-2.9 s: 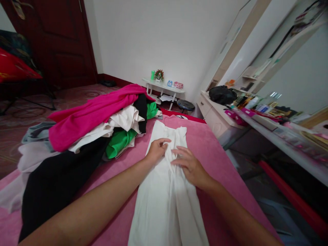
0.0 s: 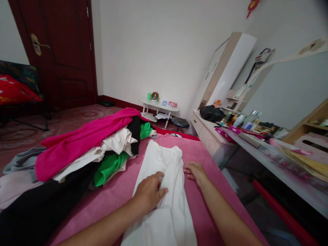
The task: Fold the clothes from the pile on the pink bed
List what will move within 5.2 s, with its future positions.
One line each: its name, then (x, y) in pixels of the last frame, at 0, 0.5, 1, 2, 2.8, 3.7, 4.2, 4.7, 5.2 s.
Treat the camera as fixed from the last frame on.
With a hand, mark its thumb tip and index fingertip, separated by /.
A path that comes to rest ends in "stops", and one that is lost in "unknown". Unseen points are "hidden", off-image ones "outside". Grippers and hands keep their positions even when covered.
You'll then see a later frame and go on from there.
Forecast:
white garment: (161, 195) (163, 190) (162, 186) (160, 180) (162, 188) (157, 217) (169, 202) (162, 182) (179, 145)
left hand: (165, 190)/(165, 177) (168, 190)/(172, 182) (165, 183)/(169, 179) (168, 202)/(170, 201) (164, 187)/(167, 190) outside (147, 186)/(143, 195) (155, 159)/(151, 159) (160, 145)/(166, 132)
right hand: (185, 165)/(186, 165) (183, 156)/(184, 156) unknown

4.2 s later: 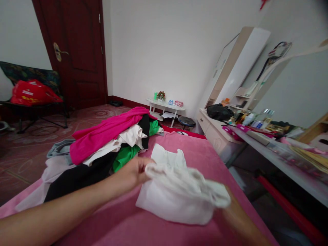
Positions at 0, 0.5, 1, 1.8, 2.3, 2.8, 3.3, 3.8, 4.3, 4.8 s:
white garment: (177, 188) (172, 168) (188, 137) (183, 150) (183, 149) (184, 151) (182, 155) (181, 154) (181, 145) (198, 132)
left hand: (159, 171)/(155, 179) (163, 153)/(159, 153) (169, 140)/(173, 128) (179, 175)/(179, 166) (178, 163)/(175, 165) (183, 177)/(176, 179) (164, 161)/(160, 160) (164, 160)/(159, 153) (179, 164)/(182, 165) (172, 166)/(176, 166)
right hand: (195, 176)/(192, 172) (180, 159)/(181, 158) (202, 156)/(199, 149) (188, 166)/(188, 163) (182, 171)/(181, 162) (190, 177)/(188, 174) (191, 168)/(193, 164) (190, 168)/(196, 159) (180, 170)/(181, 160) (207, 138)/(207, 134)

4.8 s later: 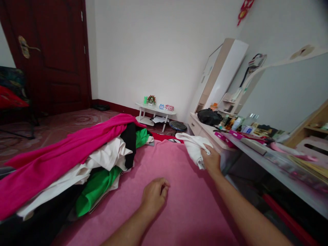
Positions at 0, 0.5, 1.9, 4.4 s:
white garment: (195, 147) (191, 147) (201, 165) (201, 165)
magenta shirt: (64, 156) (64, 156) (64, 156) outside
left hand: (164, 188)/(169, 187) (165, 189)/(170, 189) (138, 198)/(149, 196) unknown
right hand: (203, 149)/(202, 144) (188, 158)/(192, 153) (175, 180)/(173, 175) (187, 169)/(185, 168)

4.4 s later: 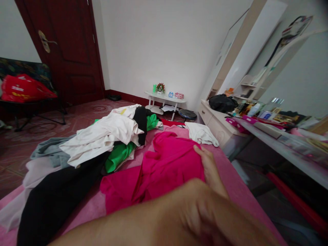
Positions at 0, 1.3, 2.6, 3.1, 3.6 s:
magenta shirt: (161, 167) (196, 159) (168, 149) hidden (168, 167)
right hand: (193, 147)/(191, 147) (228, 140)/(238, 133) (216, 146)/(218, 144) (299, 146)/(313, 146) (192, 148)/(205, 127)

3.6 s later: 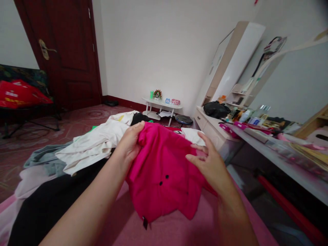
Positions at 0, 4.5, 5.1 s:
magenta shirt: (164, 172) (179, 210) (166, 202)
left hand: (151, 122)/(147, 127) (152, 217)/(154, 212) (145, 148)/(140, 143)
right hand: (186, 154)/(198, 133) (197, 174)/(205, 163) (204, 168)/(208, 168)

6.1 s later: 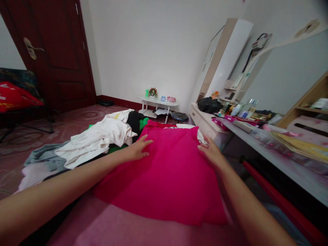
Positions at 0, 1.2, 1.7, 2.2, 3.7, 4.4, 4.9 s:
magenta shirt: (167, 174) hidden (172, 182) (174, 173) (167, 169) (171, 169) (175, 173)

